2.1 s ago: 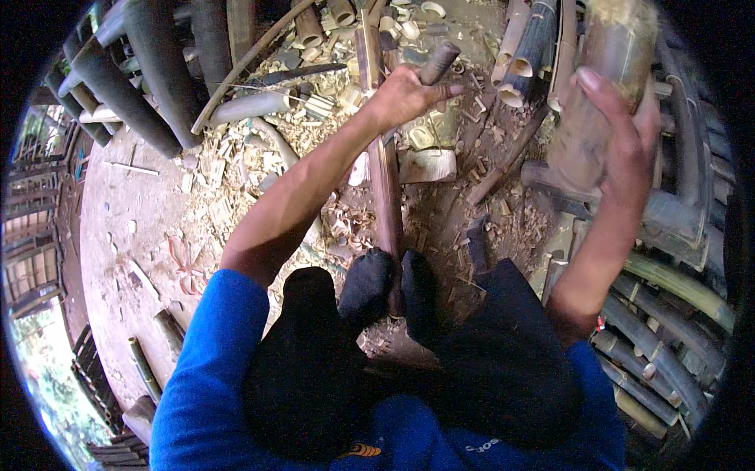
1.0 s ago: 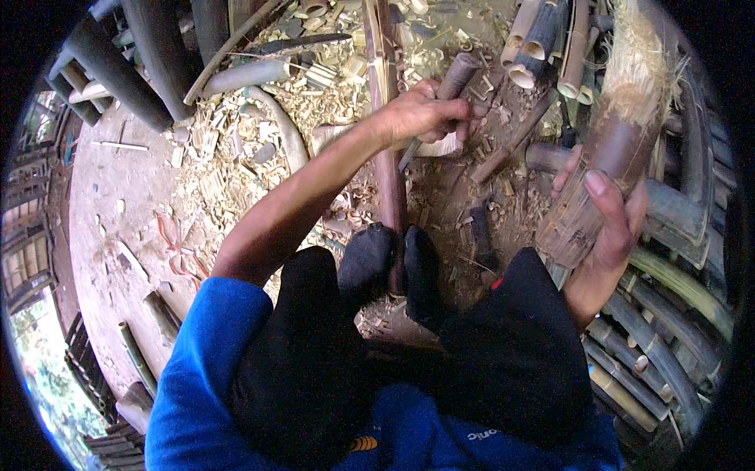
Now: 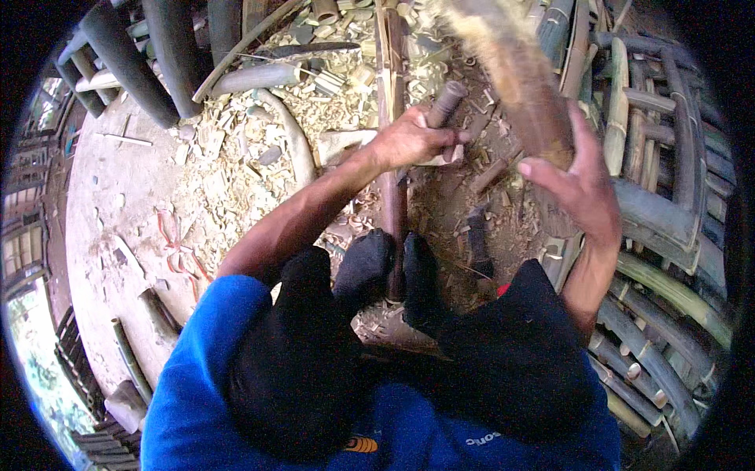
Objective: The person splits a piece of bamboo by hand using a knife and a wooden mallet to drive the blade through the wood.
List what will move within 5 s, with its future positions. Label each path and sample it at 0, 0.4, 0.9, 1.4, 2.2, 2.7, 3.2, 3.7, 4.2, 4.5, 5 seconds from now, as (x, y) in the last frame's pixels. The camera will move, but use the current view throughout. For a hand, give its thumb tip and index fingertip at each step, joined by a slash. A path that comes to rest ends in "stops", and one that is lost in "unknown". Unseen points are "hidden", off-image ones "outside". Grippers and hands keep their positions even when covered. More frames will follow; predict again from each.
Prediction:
metal chisel with dark handle: (429, 130) (423, 127) (465, 125) (301, 66) (322, 64) (389, 29) (402, 32) (330, 72) (317, 120) (327, 112) (359, 86)
frayed wooden mallet: (527, 94) (490, 87) (617, 146) (624, 153) (604, 131) (573, 27) outside (556, 50) (555, 107) (557, 113) (611, 87)
left hand: (460, 137)/(453, 145) (450, 140)/(450, 129) (483, 139)/(472, 131) (266, 25)/(304, 23) (299, 29)/(322, 32) (427, 16)/(418, 25) (433, 25)/(429, 29) (312, 41)/(317, 52) (295, 85)/(319, 85) (310, 75)/(332, 81) (385, 62)/(385, 79)
right hand: (529, 156)/(560, 99) (517, 176)/(539, 109) (587, 177)/(601, 129) (595, 202)/(607, 160) (576, 179)/(583, 140) (521, 29)/outside outside (545, 84)/(553, 38) (540, 157)/(541, 112) (542, 166)/(544, 119) (593, 120)/(624, 64)

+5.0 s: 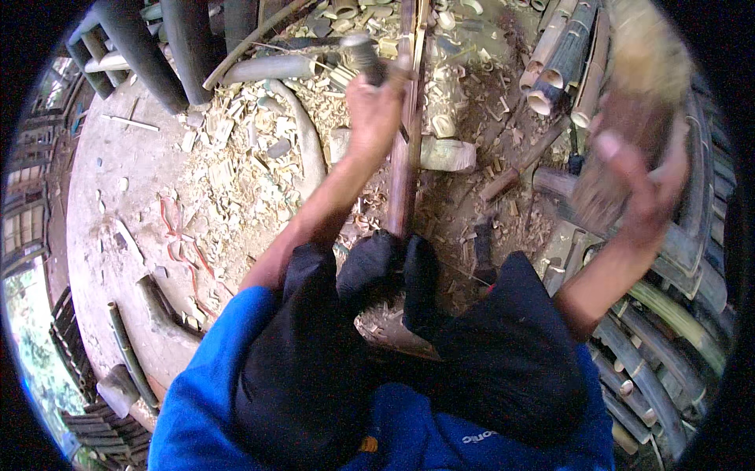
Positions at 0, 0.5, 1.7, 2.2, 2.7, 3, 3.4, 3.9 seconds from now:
metal chisel with dark handle: (380, 85) (374, 90) (479, 144) (470, 150) (476, 161) (453, 151) (451, 139) (471, 182)
frayed wooden mallet: (635, 112) (529, 69) (594, 187) (592, 189) (639, 203) (533, 139) (631, 196) (619, 200)
left hand: (409, 63)/(406, 80) (395, 72)/(398, 79) (510, 152)/(494, 162) (496, 166)/(487, 174) (489, 186)/(469, 187) (474, 172)/(464, 176) (474, 142)/(461, 143) (497, 200)/(484, 208)
right hand: (615, 144)/(648, 89) (507, 111)/(534, 27) (571, 215)/(598, 170) (567, 218)/(594, 171) (623, 223)/(642, 187) (532, 202)/(567, 146) (613, 217)/(628, 176) (595, 237)/(607, 188)

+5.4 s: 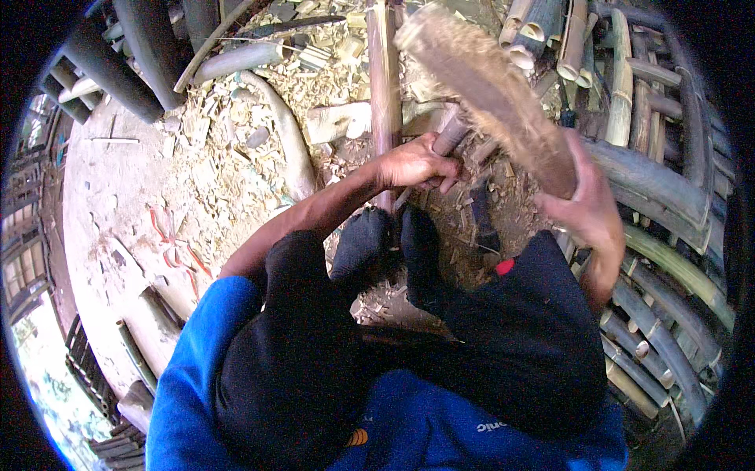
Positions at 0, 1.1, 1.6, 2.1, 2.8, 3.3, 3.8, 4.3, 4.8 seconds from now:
metal chisel with dark handle: (434, 153) (447, 204) (311, 121) (304, 96) (317, 79) (369, 42) (316, 102) (336, 73) (320, 148)
frayed wooden mallet: (495, 100) (610, 111) (609, 121) (600, 114) (599, 113) outside (575, 26) (520, 47) (560, 100)
left hand: (458, 176)/(448, 184) (453, 230)/(465, 210) (280, 88)/(314, 84) (276, 61)/(304, 65) (298, 42)/(323, 47) (403, 22)/(399, 44) (311, 62)/(323, 79) (347, 45)/(357, 52) (313, 111)/(331, 113)
right hand: (542, 195)/(567, 128) (583, 193)/(613, 145) (571, 197)/(592, 154) (563, 201)/(580, 149) (561, 202)/(577, 148) outside unknown

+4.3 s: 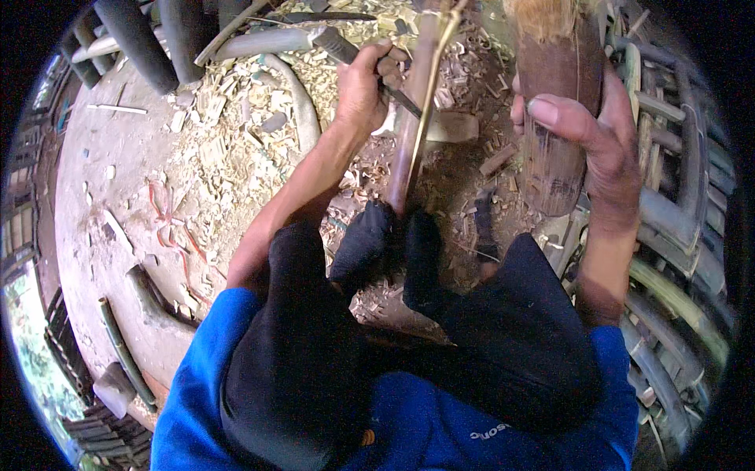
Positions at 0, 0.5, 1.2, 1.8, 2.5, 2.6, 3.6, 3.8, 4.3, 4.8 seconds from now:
metal chisel with dark handle: (368, 71) (342, 141) (429, 136) (370, 134) (349, 144) (347, 144) (398, 32) (399, 30) (389, 30) (391, 30)
frayed wooden mallet: (557, 77) (581, 126) (481, 84) (539, 129) (478, 180) stops
long brown split bamboo pole: (413, 108) (413, 108) (413, 108) (413, 108) (409, 94) (407, 94) (412, 101) (412, 99) (404, 98) (399, 106)
thin pale bamboo strip: (429, 94) (429, 94) (429, 94) (429, 94) (416, 87) (415, 87) (415, 88) (420, 87) (407, 83) (437, 104)
left hand: (383, 45)/(391, 53) (340, 103)/(357, 109) (467, 133)/(454, 133) (388, 110)/(388, 123) (342, 105)/(350, 124) (340, 106)/(348, 124) (438, 15)/(413, 30) (435, 15)/(413, 29) (428, 10)/(408, 29) (426, 13)/(409, 30)
right hand: (547, 107)/(535, 62) (565, 154)/(567, 103) (538, 162)/(553, 92) (521, 187)/(550, 140) (407, 114)/(418, 121) (403, 116)/(414, 120) (405, 128)/(411, 121) (409, 126)/(413, 122) (410, 61)/(424, 66) (453, 65)/(457, 79)

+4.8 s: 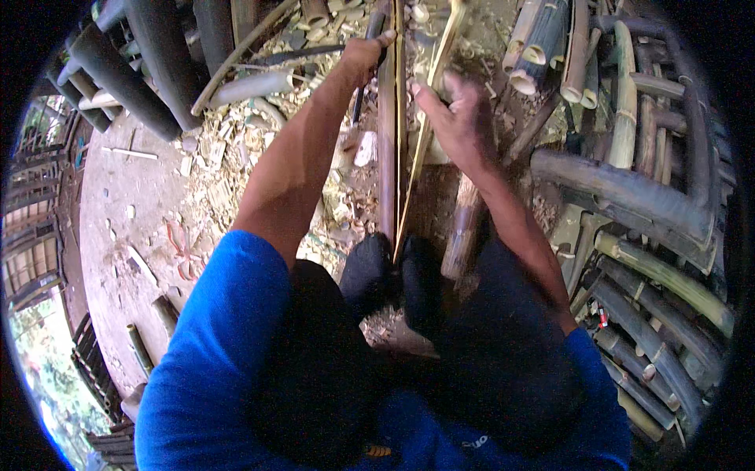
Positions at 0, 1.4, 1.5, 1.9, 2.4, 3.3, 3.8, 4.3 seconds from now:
metal chisel with dark handle: (368, 57) outside outside (166, 365) (212, 282) (246, 248) (268, 187) (265, 199)
long brown split bamboo pole: (388, 132) (328, 263) (328, 263) (328, 263) (426, 111) (387, 193) (393, 190) (393, 197)
thin pale bamboo strip: (426, 124) hidden hidden (128, 175) stops
left hand: (398, 33)/(386, 53) (268, 329)/(258, 299) (279, 338)/(272, 308) (213, 261)/(215, 232) (194, 221)/(204, 198) (224, 186)/(228, 180) (282, 184)/(268, 167) (402, 206)/(391, 200)

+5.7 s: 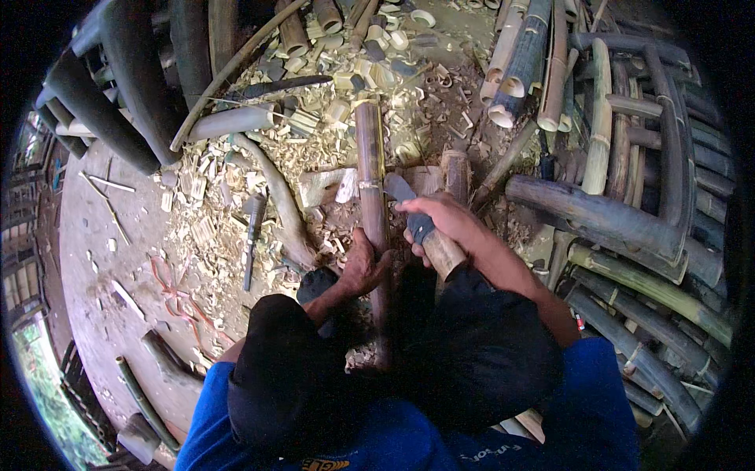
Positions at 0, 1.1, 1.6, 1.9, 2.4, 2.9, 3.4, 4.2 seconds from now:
curved knife with wooden handle: (422, 228) (389, 234) (399, 241) (410, 240) (403, 227) (411, 230) (409, 241) (396, 194)
left hand: (390, 253)/(367, 239) (387, 253)/(369, 235) (381, 251)/(378, 226) (385, 254)/(383, 230) (390, 252)/(387, 228) (391, 250)/(368, 231) (390, 250)/(378, 225) (385, 244)/(369, 220)
right hand: (407, 204)/(398, 211) (377, 215)/(375, 225) (382, 229)/(381, 218) (393, 235)/(390, 224) (387, 213)/(386, 212) (393, 208)/(391, 217) (409, 220)/(393, 215) (386, 173)/(374, 170)

